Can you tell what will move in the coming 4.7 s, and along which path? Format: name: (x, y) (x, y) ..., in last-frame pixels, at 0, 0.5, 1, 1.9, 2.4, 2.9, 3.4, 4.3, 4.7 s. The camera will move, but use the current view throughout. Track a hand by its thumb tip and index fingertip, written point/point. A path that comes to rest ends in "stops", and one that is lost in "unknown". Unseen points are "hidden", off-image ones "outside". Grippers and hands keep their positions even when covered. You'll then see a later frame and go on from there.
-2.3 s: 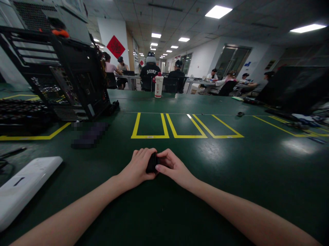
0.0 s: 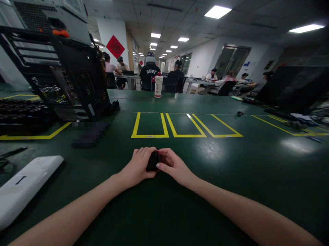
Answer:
right hand: (158, 166)/(157, 154) (157, 165)/(157, 156) (155, 169)/(155, 157) (159, 160)/(156, 159) (158, 164)/(155, 159) (158, 163)/(155, 159) (158, 159)/(156, 156) (158, 167)/(156, 158) (158, 161)/(155, 155)

